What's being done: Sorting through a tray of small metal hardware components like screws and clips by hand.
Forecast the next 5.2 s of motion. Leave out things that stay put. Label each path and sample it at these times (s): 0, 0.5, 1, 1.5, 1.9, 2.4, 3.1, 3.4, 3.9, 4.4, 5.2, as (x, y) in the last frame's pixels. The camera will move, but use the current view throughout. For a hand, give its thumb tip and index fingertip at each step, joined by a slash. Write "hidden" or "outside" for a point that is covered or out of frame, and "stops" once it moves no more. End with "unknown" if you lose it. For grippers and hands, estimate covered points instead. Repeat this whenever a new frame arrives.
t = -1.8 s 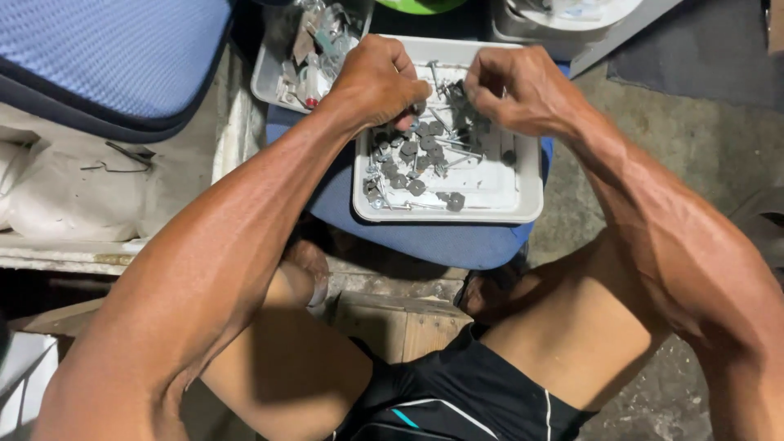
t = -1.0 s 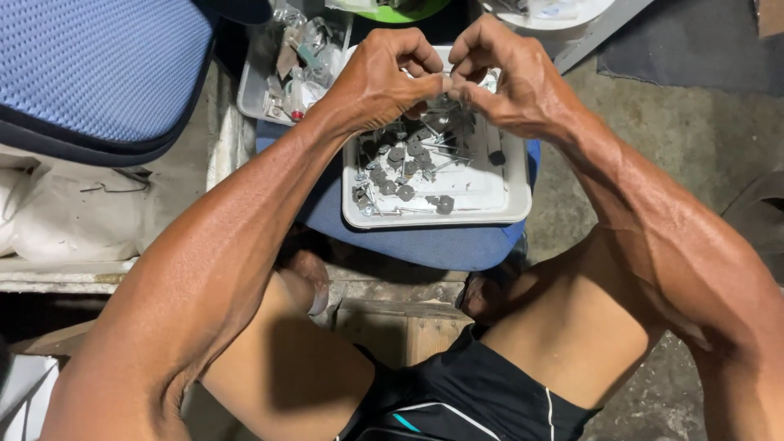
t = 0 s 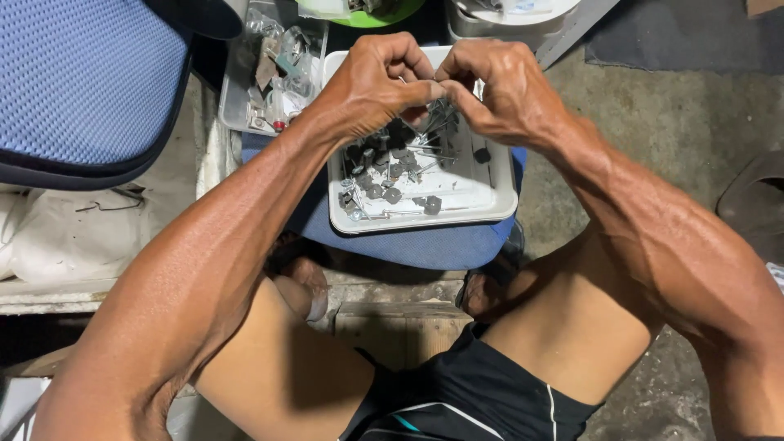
left hand: (442, 90)/(427, 83) (397, 87)/(398, 79) (382, 97)/(377, 102) (385, 109)/(378, 108) (386, 105)/(379, 105) (410, 82)/(401, 98) (407, 88)/(411, 99) (383, 103)/(390, 110) (422, 96)/(414, 90) (426, 84)/(424, 97) (354, 58)/(382, 55)
right hand: (451, 81)/(454, 89) (443, 83)/(448, 83) (424, 97)/(435, 87) (440, 102)/(435, 95) (429, 113)/(426, 115) (442, 71)/(431, 64) (464, 88)/(458, 93) (452, 112)/(453, 103) (459, 93)/(467, 88) (457, 76)/(458, 86) (403, 157)/(388, 138)

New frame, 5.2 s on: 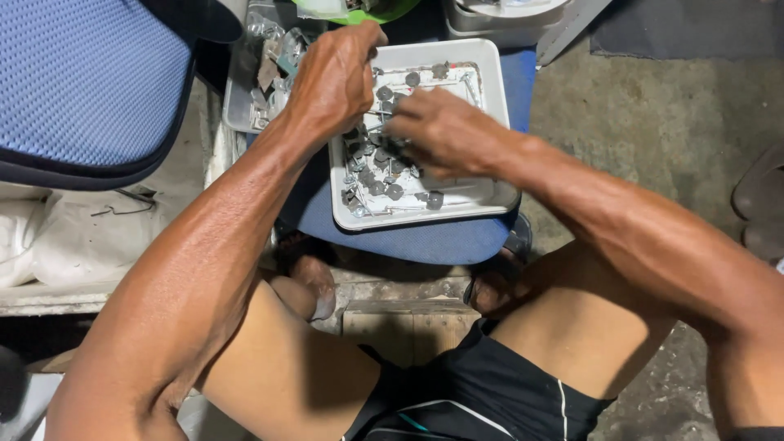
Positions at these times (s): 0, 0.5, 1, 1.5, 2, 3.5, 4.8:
silver roofing nail: hidden hidden (441, 69) (427, 88) (430, 73) hidden hidden
left hand: (352, 53)/(379, 49) (368, 68)/(373, 66) (402, 82)/(404, 96) (414, 93)/(406, 111) (442, 59)/(435, 65) (380, 72)/(397, 76) (378, 155)/(366, 142)
right hand: (404, 151)/(388, 132) (389, 140)/(381, 137) (438, 75)/(436, 57) (431, 89)/(435, 85) (428, 75)/(440, 71) (434, 128)/(428, 112) (429, 97)/(422, 118)

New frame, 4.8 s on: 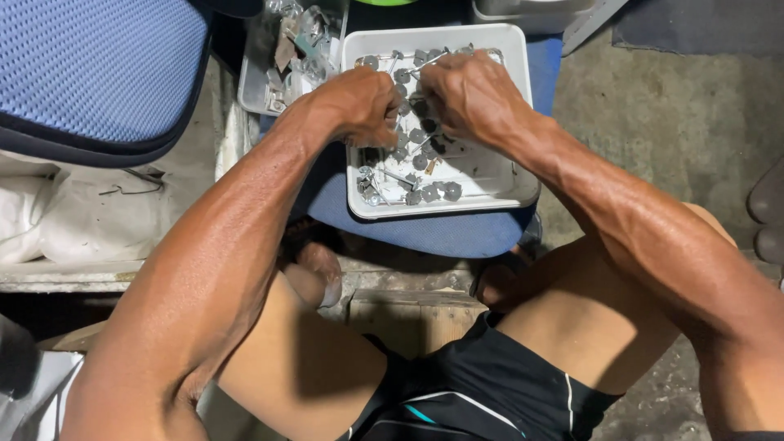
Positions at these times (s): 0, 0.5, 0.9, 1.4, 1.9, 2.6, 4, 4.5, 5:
silver roofing nail: hidden hidden hidden (456, 93) (470, 68) hidden (498, 68) (490, 75) (476, 64)
left hand: (393, 145)/(381, 131) (395, 106)/(386, 106) (413, 74)/(403, 91) (435, 94)/(434, 78) (471, 69)/(456, 68) (413, 51)/(401, 53) (420, 126)/(418, 122) (410, 126)/(423, 126) (436, 94)/(439, 87)
right hand: (449, 86)/(441, 107) (366, 185)/(393, 184) (421, 117)/(420, 117) (462, 90)/(469, 92) (480, 64)/(486, 75) (464, 92)/(471, 77) (502, 76)/(493, 66) (490, 82)/(486, 71) (473, 68)/(473, 57)

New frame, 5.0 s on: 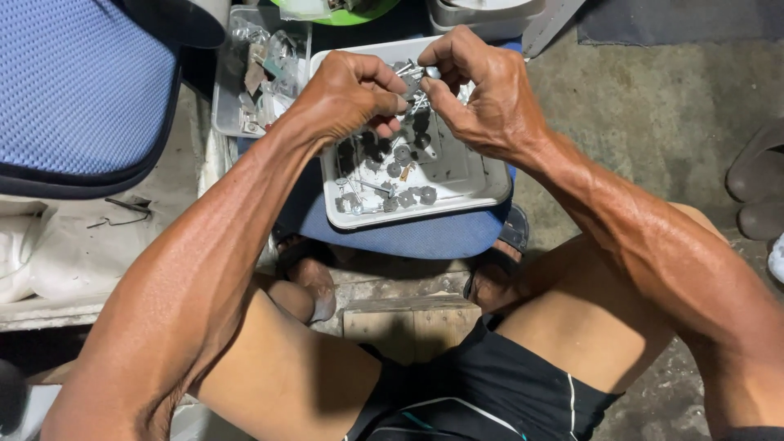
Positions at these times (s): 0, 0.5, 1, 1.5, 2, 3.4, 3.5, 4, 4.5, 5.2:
left hand: (401, 104)/(403, 97) (396, 89)/(404, 84) (373, 112)/(387, 119) (377, 134)/(386, 135) (404, 101)/(401, 103) (383, 98)/(387, 95) (387, 95)/(393, 95) (404, 73)/(402, 76) (360, 116)/(365, 118) (426, 102)/(416, 110)
right hand: (429, 77)/(428, 67) (416, 92)/(407, 84) (459, 159)/(460, 150) (443, 144)/(427, 130) (416, 98)/(418, 94) (425, 105)/(424, 113) (424, 108)/(423, 115) (415, 82)/(409, 62) (445, 127)/(437, 127) (424, 106)/(428, 105)

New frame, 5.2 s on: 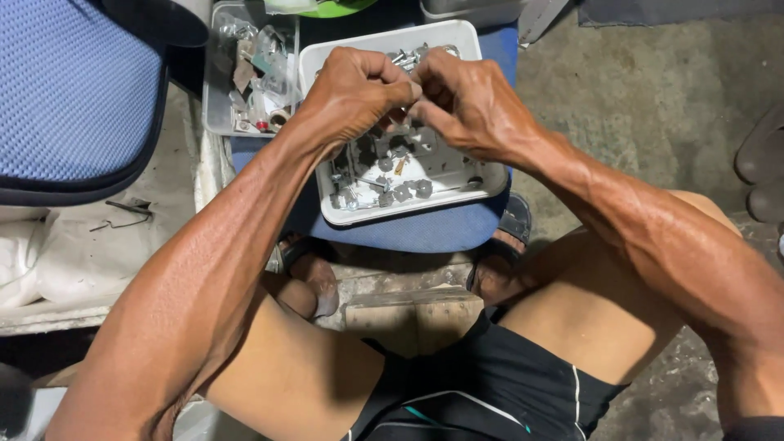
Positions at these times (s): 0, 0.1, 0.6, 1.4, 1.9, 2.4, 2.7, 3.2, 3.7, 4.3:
silver roofing nail: hidden (419, 90) (437, 88) (428, 115) (421, 117) (430, 116) (427, 115) (423, 112) (449, 101) (442, 119)
left hand: (417, 93)/(407, 101) (405, 85)/(405, 89) (387, 130)/(392, 147) (388, 117)/(393, 114) (394, 110)/(390, 105) (391, 137)/(397, 131) (371, 162)/(372, 178) (405, 121)/(393, 125) (367, 168)/(381, 164) (399, 122)/(397, 116)
right hand: (415, 98)/(419, 96) (432, 88)/(428, 91) (441, 88)/(442, 86) (430, 121)/(426, 117) (427, 118)/(426, 118) (436, 118)/(446, 117) (446, 137)/(457, 129) (423, 106)/(427, 103) (442, 106)/(444, 99) (438, 125)/(432, 123)

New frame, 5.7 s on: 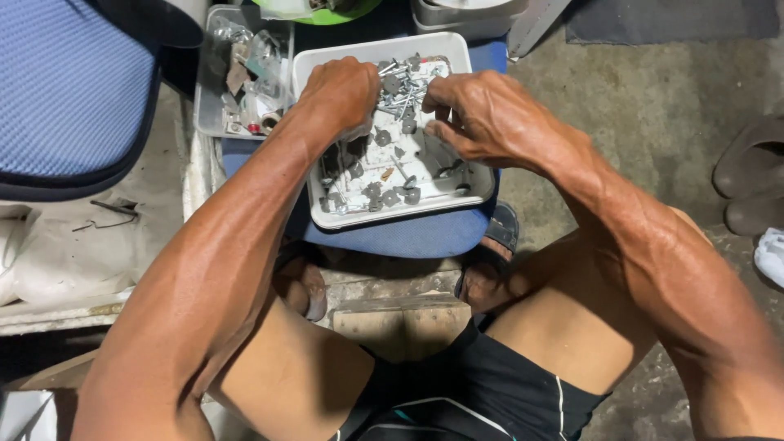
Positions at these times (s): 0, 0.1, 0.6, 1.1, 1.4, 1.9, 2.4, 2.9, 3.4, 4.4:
silver roofing nail: hidden hidden (450, 67) (458, 64) (471, 63) (447, 80) (443, 80) (446, 83) (442, 87) (424, 91)
dark rubber washer: hidden hidden hidden hidden (453, 102) (438, 81) (437, 75) (440, 76) hidden hidden
left hand: (353, 97)/(363, 107) (348, 94)/(364, 106) (437, 84)/(435, 85) (448, 136)/(458, 129) (441, 100)/(448, 101) (429, 88)/(430, 79) (430, 81)/(432, 71) (431, 77)/(437, 73) (437, 90)/(434, 88) (418, 96)/(409, 107)
right hand: (435, 122)/(445, 117) (438, 119)/(442, 111) (448, 69)/(452, 64) (457, 68)/(461, 64) (468, 66)/(471, 61) (449, 80)/(449, 78) (433, 88)/(446, 77) (433, 95)/(455, 73) (431, 94)/(452, 83) (426, 99)/(428, 87)

